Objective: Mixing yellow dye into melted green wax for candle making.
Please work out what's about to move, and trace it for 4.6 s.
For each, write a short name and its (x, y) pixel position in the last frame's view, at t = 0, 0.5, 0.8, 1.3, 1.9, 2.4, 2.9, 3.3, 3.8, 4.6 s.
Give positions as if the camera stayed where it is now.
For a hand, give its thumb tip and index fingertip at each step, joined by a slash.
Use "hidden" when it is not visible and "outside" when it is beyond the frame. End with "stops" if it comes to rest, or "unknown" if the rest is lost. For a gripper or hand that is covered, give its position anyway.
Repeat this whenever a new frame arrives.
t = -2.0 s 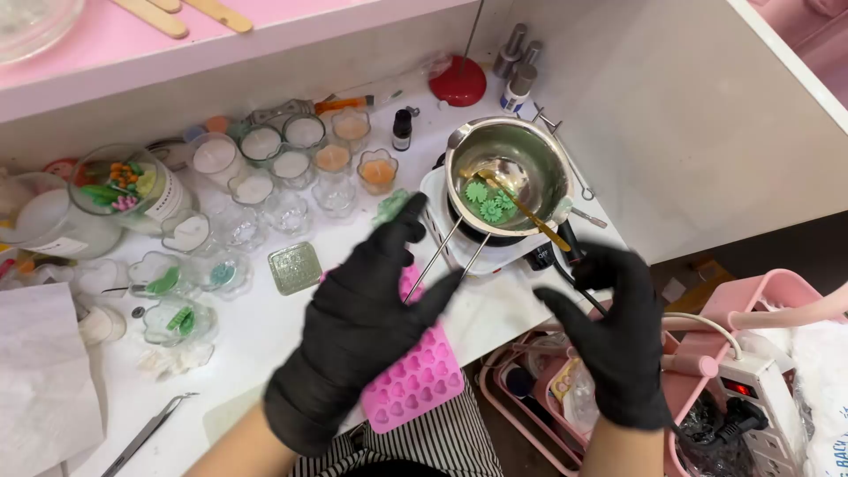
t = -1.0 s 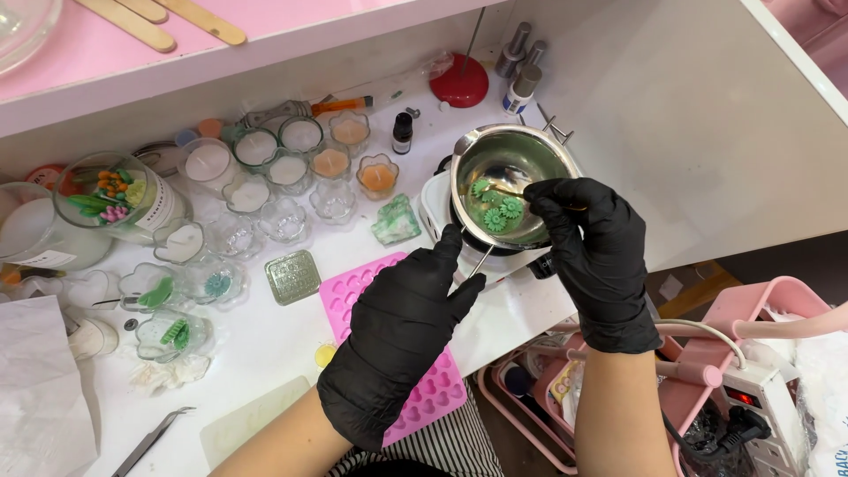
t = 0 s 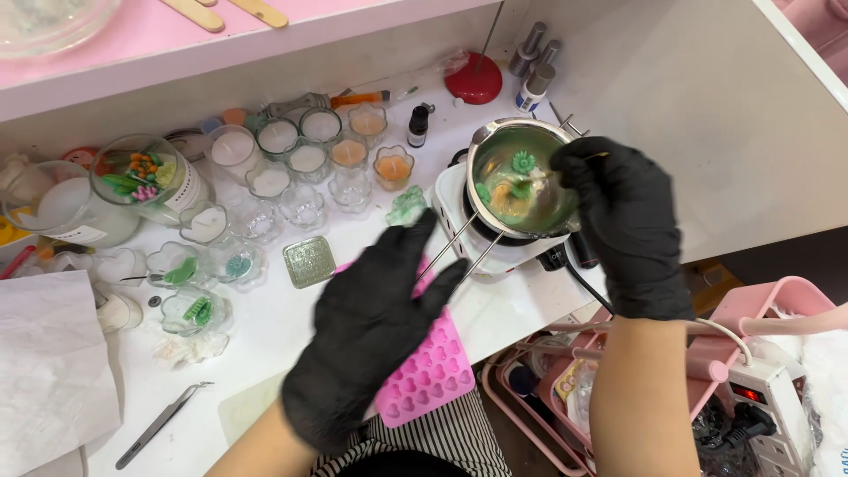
gold metal stirring spoon: (556, 172) (539, 172) (554, 177) (568, 182) (543, 180) (542, 182) (560, 195) (558, 188) (568, 170) (596, 175)
left hand: (457, 274)/(430, 212) (252, 339)/(248, 317) (218, 365)/(213, 339) (191, 392)/(183, 364) (198, 387)/(188, 363) (203, 389)/(196, 364) (201, 381)/(194, 358) (197, 382)/(191, 361) (187, 388)/(181, 360) (200, 393)/(196, 365)
right hand: (578, 167)/(565, 160) (563, 170)/(554, 161) (576, 169)/(567, 163) (587, 177)/(576, 167) (558, 177)/(559, 168) (558, 182)/(558, 176) (573, 183)/(565, 177) (569, 180)/(559, 170) (592, 160)/(586, 151) (608, 165)/(605, 158)

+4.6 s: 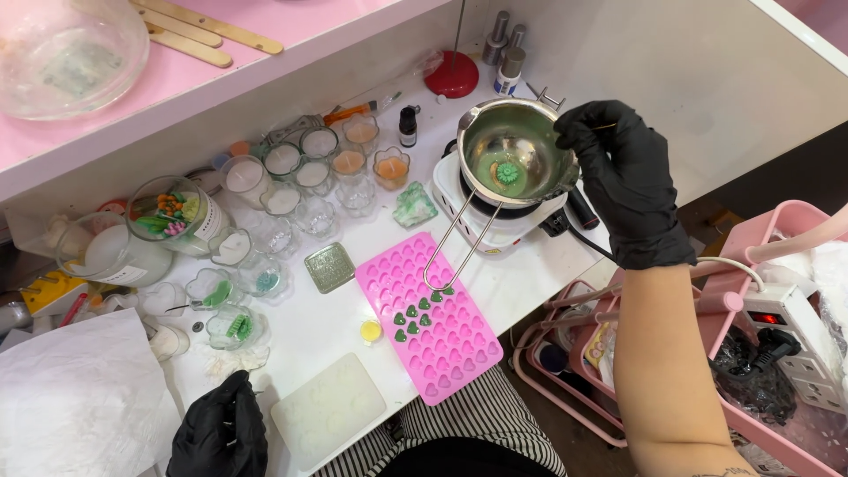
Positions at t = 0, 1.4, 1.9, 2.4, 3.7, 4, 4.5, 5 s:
gold metal stirring spoon: (570, 139) (550, 164) (563, 166) (543, 157) (525, 181) stops
small flip-lid jar of yellow dye: (371, 331) (371, 331) (371, 331) (371, 331) (383, 308) (375, 361) (367, 410) (360, 344)
right hand: (579, 128)/(576, 122) (563, 174)/(562, 164) (581, 181)/(572, 162) (563, 173)/(555, 154) (467, 316)/(452, 295) (408, 381)/(387, 350) (373, 451)/(328, 425) (344, 375)/(313, 344)

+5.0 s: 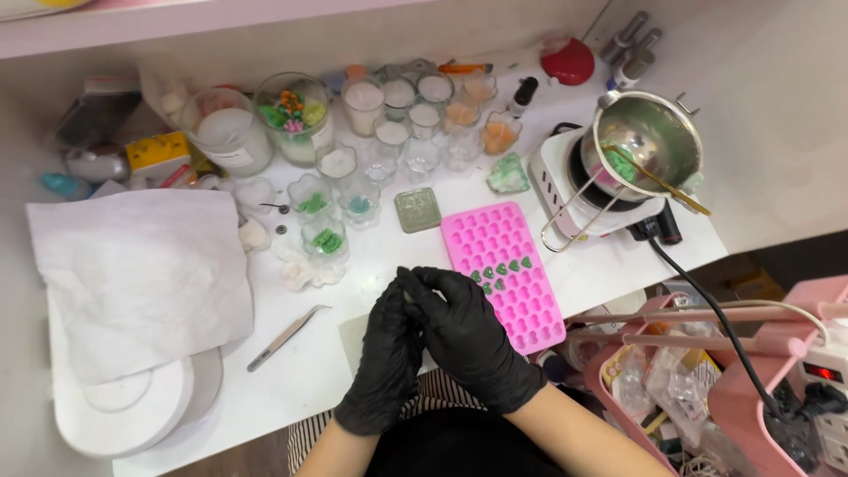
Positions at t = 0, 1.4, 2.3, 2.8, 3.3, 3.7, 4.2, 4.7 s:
gold metal stirring spoon: (661, 182) (661, 182) (661, 182) (683, 206) (746, 171) (797, 189) (797, 107) (772, 97)
small flip-lid jar of yellow dye: (411, 298) (443, 280) (485, 287) (528, 238) (568, 184) (599, 167) (587, 170) (593, 166)
left hand: (393, 297)/(410, 289) (429, 289)/(446, 274) (475, 289)/(510, 284) (542, 219)/(556, 219) (572, 165)/(586, 161) (602, 149)/(612, 144) (586, 150)/(599, 147) (587, 148)/(599, 141)
right hand: (416, 315)/(402, 276) (447, 278)/(432, 256) (589, 310)/(593, 283) (672, 258)/(712, 202) (701, 210)/(706, 180) (829, 247)/(819, 236) outside/(805, 166) (834, 117)/(773, 140)

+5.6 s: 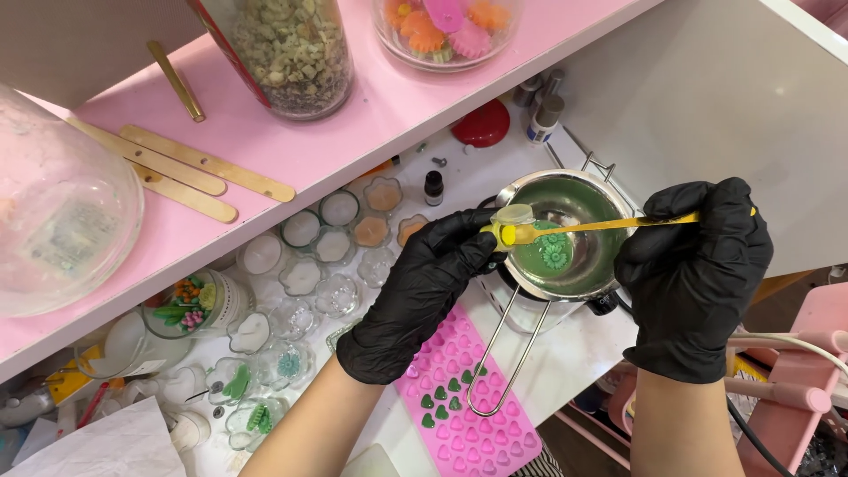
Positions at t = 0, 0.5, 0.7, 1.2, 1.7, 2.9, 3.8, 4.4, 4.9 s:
gold metal stirring spoon: (628, 223) (660, 222) (615, 247) (606, 251) (614, 248) (631, 224) (611, 223) (635, 222) (610, 235)
small flip-lid jar of yellow dye: (505, 233) (483, 234) (479, 238) (474, 247) (466, 252) (433, 251) (418, 268) (418, 272) (420, 281)
left hand: (486, 241)/(503, 215) (468, 239)/(481, 217) (465, 244)/(476, 222) (459, 252)/(469, 228) (449, 256)/(461, 234) (416, 254)/(430, 227) (400, 263)/(421, 243) (400, 268)/(421, 249) (402, 276)/(422, 257)
right hand: (739, 196)/(667, 221) (758, 224)/(697, 234) (656, 252)/(639, 247) (629, 262)/(626, 248) (638, 237)/(618, 235) (663, 213)/(652, 210) (671, 203)/(651, 205) (670, 211)/(650, 209) (627, 232)/(617, 223)

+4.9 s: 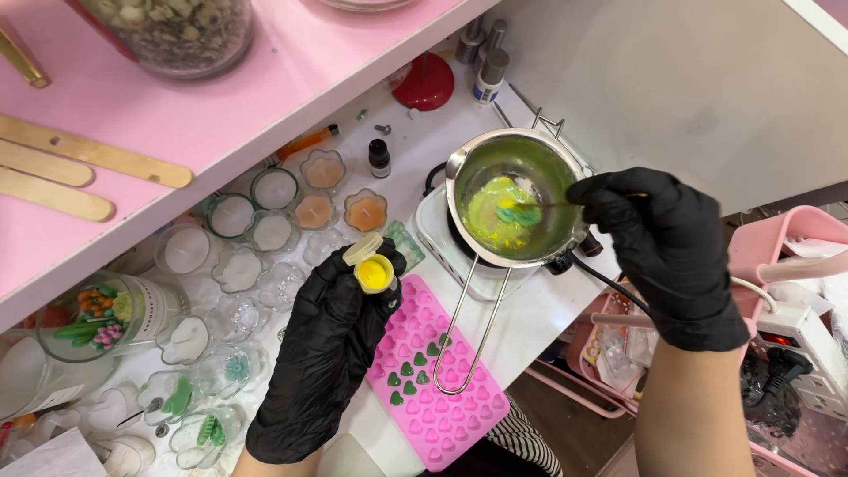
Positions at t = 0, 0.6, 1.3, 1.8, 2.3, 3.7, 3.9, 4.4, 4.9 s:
gold metal stirring spoon: (575, 203) (575, 202) (553, 187) (573, 178) (594, 194) (548, 214) (536, 226) (582, 203) (620, 240)
small flip-lid jar of yellow dye: (374, 273) (377, 271) (374, 277) (372, 277) (374, 279) (373, 284) (371, 283) (376, 281) (426, 275)
left hand: (351, 271)/(374, 245) (353, 270)/(377, 242) (350, 280)/(375, 251) (347, 280)/(371, 252) (351, 280)/(373, 253) (349, 287)/(369, 260) (349, 285)/(369, 260) (351, 284)/(373, 258) (403, 283)/(421, 254)
right hand: (592, 196)/(582, 188) (588, 187)/(575, 184) (603, 168)/(587, 167) (613, 158)/(592, 168) (627, 175)/(612, 179) (582, 225)/(573, 209) (571, 238)/(558, 219) (606, 214)/(594, 199) (715, 201)/(666, 235)

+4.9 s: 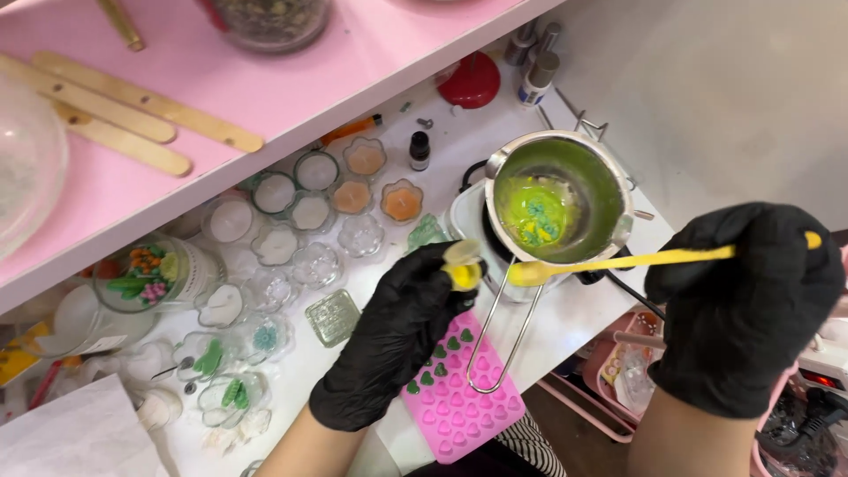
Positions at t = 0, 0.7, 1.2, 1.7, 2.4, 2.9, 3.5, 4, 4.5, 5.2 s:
gold metal stirring spoon: (665, 258) (599, 264) (606, 250) (599, 262) (648, 216) (597, 227) stops
small flip-lid jar of yellow dye: (462, 273) (486, 276) (486, 266) (487, 262) (462, 254) (436, 272) (418, 334) (436, 418) (377, 440) (323, 413)
left hand: (440, 278)/(458, 252) (466, 285)/(480, 255) (467, 275)/(482, 250) (479, 280)/(485, 246) (447, 264)/(457, 238) (418, 270)/(438, 254) (400, 339)/(426, 314) (407, 424)/(453, 387) (353, 427)/(389, 404) (308, 411)/(331, 383)
right hand: (774, 228)/(716, 257) (693, 225)/(648, 242) (706, 224)/(667, 243) (689, 237)/(645, 249) (729, 209)/(691, 216) (631, 276)/(619, 262) (590, 269)/(573, 274) (528, 453)/(547, 381) (385, 454)/(337, 458) (332, 420)/(272, 415)

